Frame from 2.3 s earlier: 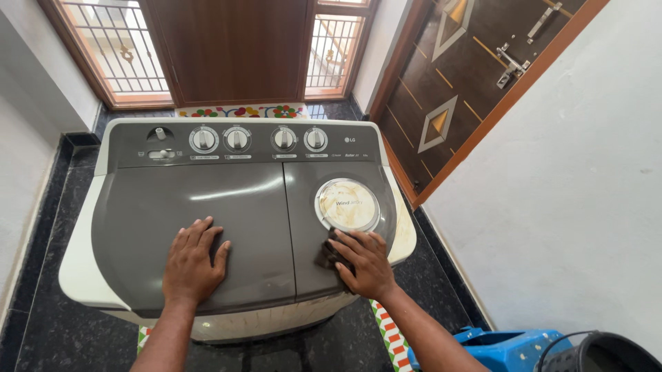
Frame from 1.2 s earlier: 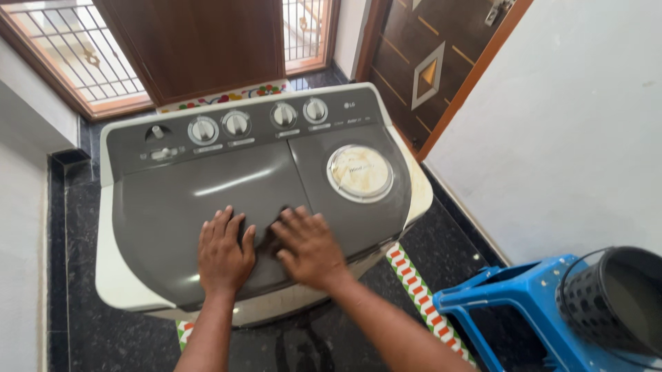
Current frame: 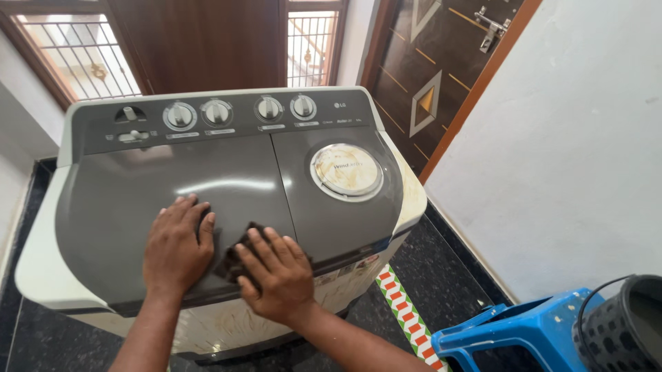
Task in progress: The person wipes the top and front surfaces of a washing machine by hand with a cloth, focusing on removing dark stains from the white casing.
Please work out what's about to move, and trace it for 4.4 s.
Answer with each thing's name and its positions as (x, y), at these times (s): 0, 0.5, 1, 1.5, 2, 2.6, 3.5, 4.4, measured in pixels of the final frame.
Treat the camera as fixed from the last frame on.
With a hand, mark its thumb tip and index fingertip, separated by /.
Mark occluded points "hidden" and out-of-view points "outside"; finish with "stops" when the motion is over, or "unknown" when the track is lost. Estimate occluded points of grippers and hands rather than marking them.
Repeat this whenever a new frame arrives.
dark checked cloth: (242, 257) (259, 253) (360, 205) (284, 238) (186, 244) (279, 254) (256, 285) (138, 286)
left hand: (211, 216)/(205, 203) (196, 224)/(194, 220) (185, 237)/(175, 209) (180, 243)/(170, 211) (143, 240)/(137, 202) (167, 240)/(155, 206) (273, 290)/(271, 264) (200, 269)/(151, 265)
right hand: (244, 276)/(242, 246) (262, 265)/(265, 238) (358, 214)/(367, 191) (284, 248)/(286, 225) (178, 277)/(161, 257) (285, 261)/(280, 259) (276, 274)/(271, 261) (270, 241)/(274, 221)

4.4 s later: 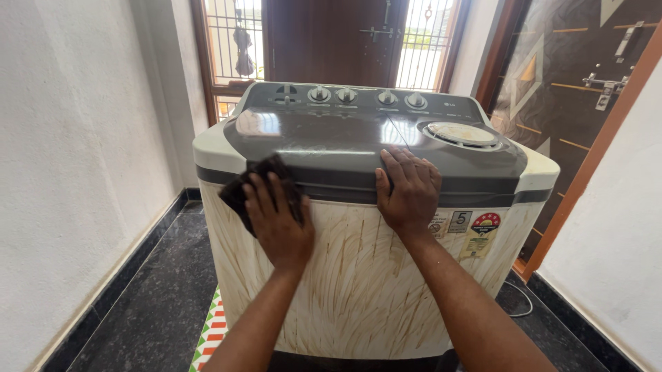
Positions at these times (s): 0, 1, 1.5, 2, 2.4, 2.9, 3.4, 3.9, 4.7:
dark checked cloth: (253, 191) (200, 148) (213, 188) (214, 161) (217, 136) (219, 148) (220, 188) (194, 153) (267, 199)
left hand: (305, 198)/(270, 174) (204, 148)/(193, 143) (247, 198)/(224, 174) (245, 156)/(234, 136) (226, 130)/(217, 139) (228, 149)/(227, 142) (252, 198)/(236, 174) (203, 160)/(186, 145) (302, 208)/(286, 180)

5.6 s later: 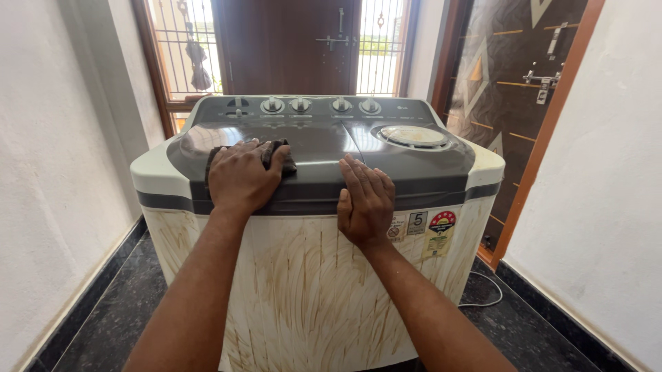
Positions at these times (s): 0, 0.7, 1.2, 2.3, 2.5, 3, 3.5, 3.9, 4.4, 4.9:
dark checked cloth: (267, 158) (280, 159) (306, 153) (422, 211) (367, 220) (338, 221) (421, 218) (357, 243) (359, 246) (374, 255)
left hand: (280, 147)/(267, 143) (226, 137)/(213, 126) (217, 147)/(212, 133) (213, 145)/(211, 133) (213, 146)/(211, 132) (213, 146)/(212, 135) (212, 148)/(214, 136) (216, 147)/(216, 136) stops
right hand: (346, 190)/(344, 161) (340, 192)/(343, 164) (235, 158)/(236, 144) (408, 209)/(422, 194) (344, 228)/(345, 209) (336, 234)/(330, 216) (405, 228)/(422, 207) (339, 264)/(366, 229) (336, 269)/(358, 231) (359, 273)/(371, 242)

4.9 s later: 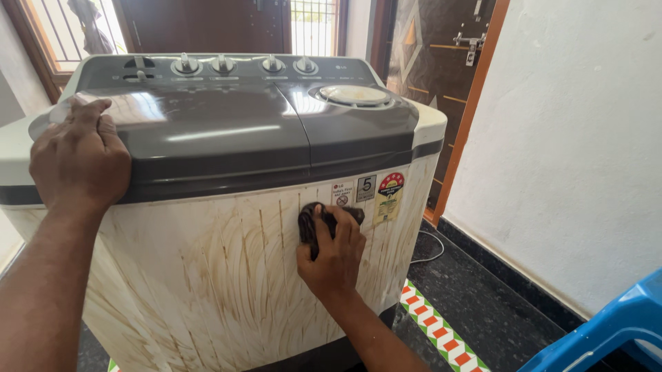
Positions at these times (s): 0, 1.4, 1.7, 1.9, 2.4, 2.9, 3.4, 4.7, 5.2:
dark checked cloth: (324, 223) (324, 292) (348, 212) (312, 190) (299, 265) (297, 334) (296, 329) (302, 201) (305, 211)
left hand: (104, 118)/(105, 105) (322, 283)/(328, 275) (288, 268)/(285, 253) (282, 274)/(279, 261) (272, 288)/(270, 276) (266, 293)/(256, 285) (270, 305)/(274, 309) (303, 203)/(298, 198) (304, 216)/(299, 208)
right hand: (309, 245)/(319, 210) (300, 316)/(311, 288) (322, 238)/(363, 196) (292, 221)/(317, 173) (295, 297)/(295, 260) (307, 310)/(297, 317) (307, 309)/(305, 297) (319, 151)/(327, 122) (321, 151)/(326, 123)

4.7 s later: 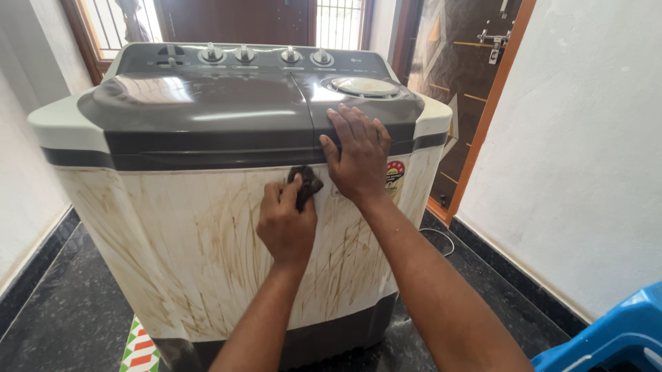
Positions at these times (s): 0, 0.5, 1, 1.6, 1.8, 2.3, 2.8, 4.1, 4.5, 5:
dark checked cloth: (304, 184) (307, 194) (315, 226) (327, 181) (337, 222) (343, 181) (351, 203) (358, 195) (350, 241) (357, 222)
left hand: (305, 186)/(300, 180) (306, 199)/(301, 190) (308, 231)/(309, 212) (324, 192)/(319, 173) (329, 227)/(332, 212) (328, 186)/(333, 170) (343, 212)/(348, 194) (378, 198)/(383, 180) (366, 251)/(372, 234) (346, 228)/(354, 213)
right hand: (322, 138)/(332, 111) (324, 137)/(330, 112) (337, 139)/(331, 116) (352, 141)/(336, 113) (354, 141)/(337, 114) (363, 132)/(339, 122) (366, 127)/(342, 118) (376, 117)/(348, 118) stops

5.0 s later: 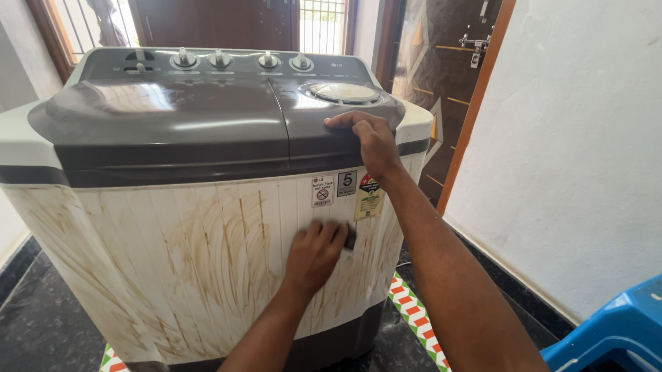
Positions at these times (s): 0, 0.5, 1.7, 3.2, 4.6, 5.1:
dark checked cloth: (343, 236) (282, 183) (272, 233) (335, 195) (251, 224) (264, 289)
left hand: (332, 242)/(340, 227) (277, 156)/(264, 153) (183, 151)/(155, 132) (183, 153)/(163, 135) (178, 154)/(161, 134) (174, 157)/(161, 136)
right hand: (357, 125)/(329, 126) (349, 136)/(328, 135) (271, 246)/(250, 233) (332, 198)/(352, 173) (255, 232)/(249, 217) (266, 293)/(260, 284)

